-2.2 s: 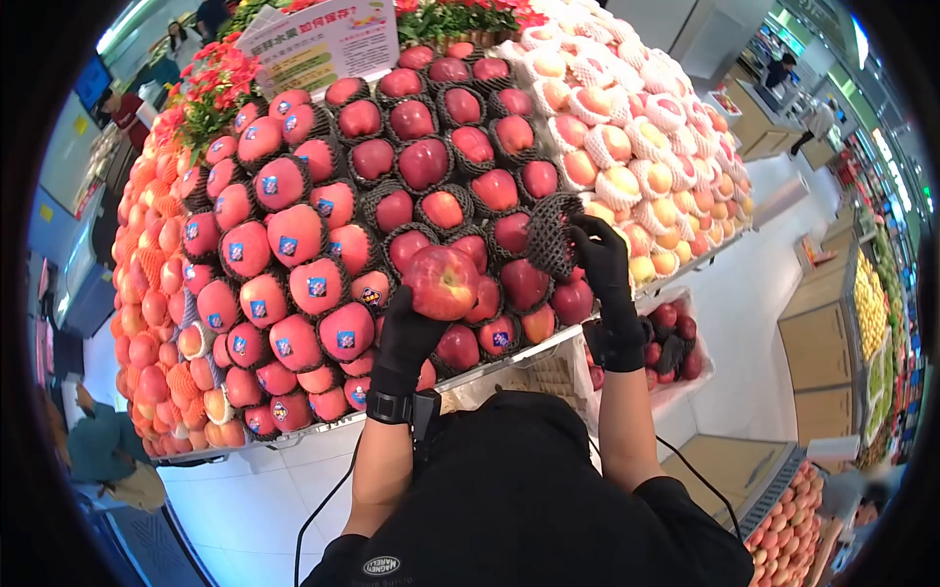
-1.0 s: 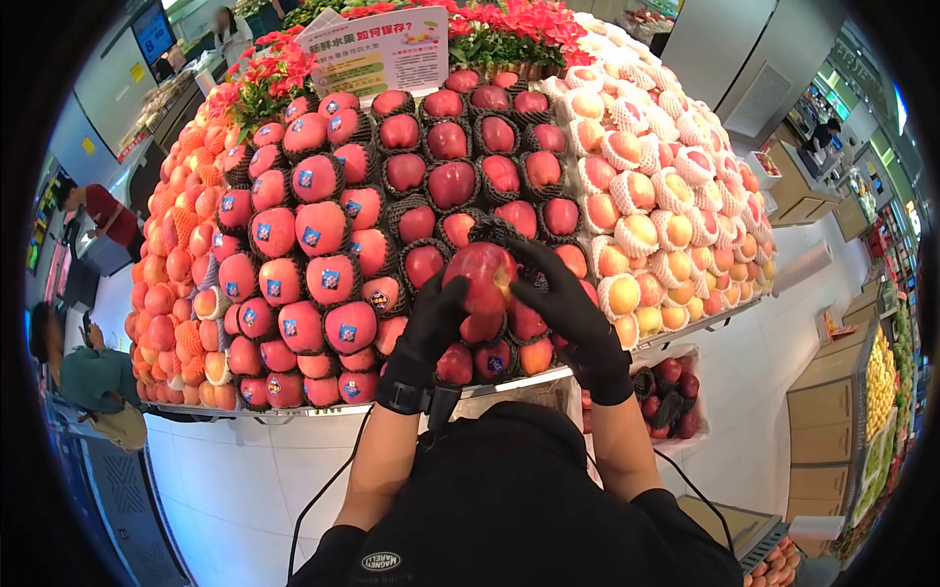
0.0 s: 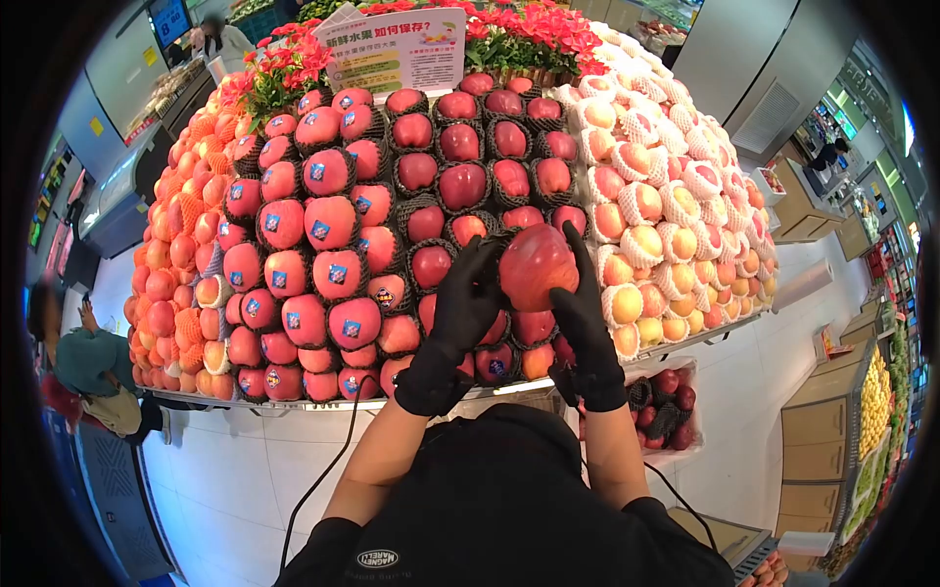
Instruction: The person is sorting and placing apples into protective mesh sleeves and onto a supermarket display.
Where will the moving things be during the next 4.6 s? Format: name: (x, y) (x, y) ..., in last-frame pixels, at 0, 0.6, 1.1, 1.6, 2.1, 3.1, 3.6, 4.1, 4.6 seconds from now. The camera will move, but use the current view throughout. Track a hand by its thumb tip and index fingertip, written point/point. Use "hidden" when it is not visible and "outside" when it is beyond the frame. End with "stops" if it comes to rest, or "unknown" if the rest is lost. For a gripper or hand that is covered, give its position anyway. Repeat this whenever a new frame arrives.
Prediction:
red apple: (538, 267) (541, 273) (537, 277) (525, 271) (510, 267) (507, 289) (499, 282) (493, 274) (486, 266)
left hand: (497, 287)/(500, 244) (512, 300)/(505, 231) (486, 294)/(509, 235) (492, 292)/(491, 235) (492, 284)/(482, 247) (497, 294)/(495, 258) (491, 285)/(467, 241) (485, 265)/(469, 241) (478, 264)/(463, 242)
right hand: (550, 298)/(570, 225) (575, 285)/(558, 230) (543, 291)/(560, 230) (517, 291)/(558, 221) (528, 273)/(542, 230) (537, 258)/(540, 240) (541, 267)/(540, 261) (536, 265)/(542, 249) (524, 286)/(535, 258)

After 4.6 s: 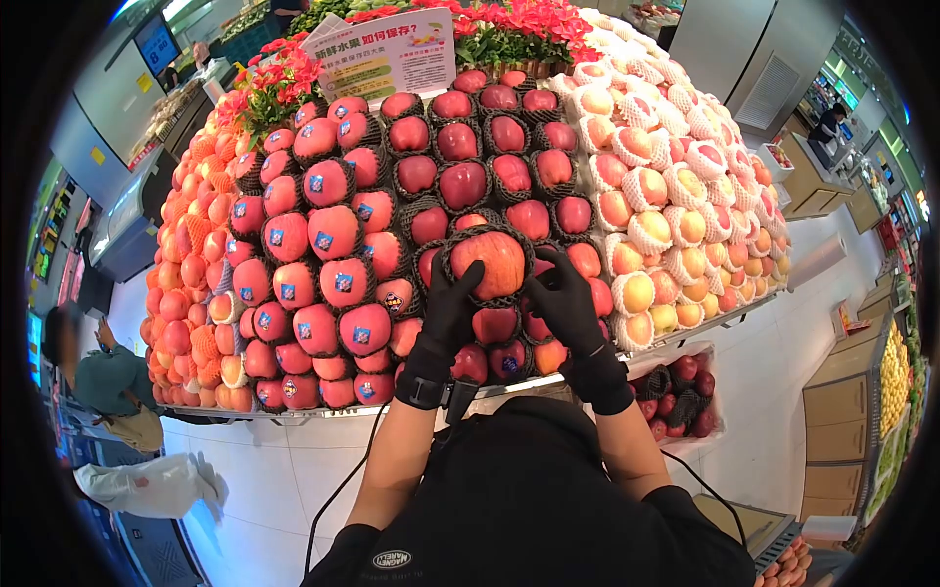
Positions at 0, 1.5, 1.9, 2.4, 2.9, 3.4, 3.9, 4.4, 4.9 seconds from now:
red apple: (488, 264) (529, 259) (491, 262) (508, 279) (540, 271) (637, 252) (588, 251) (523, 252) (491, 205)
black foam mesh sleeve: (488, 242) (553, 255) (490, 250) (495, 268) (524, 266) (625, 246) (576, 248) (511, 250) (477, 205)
left hand: (478, 263)/(464, 242) (492, 273)/(483, 237) (444, 260)/(479, 232) (470, 273)/(488, 258) (476, 288)/(474, 262) (411, 293)/(419, 280) (416, 311)/(422, 298) (410, 325)/(417, 312) (373, 317)/(381, 302)
right hand: (528, 282)/(538, 253) (556, 260)/(544, 225) (514, 286)/(545, 226) (490, 324)/(502, 239) (518, 296)/(550, 235) (613, 264)/(641, 238) (567, 265)/(598, 229) (507, 271)/(533, 228) (473, 225)/(499, 176)

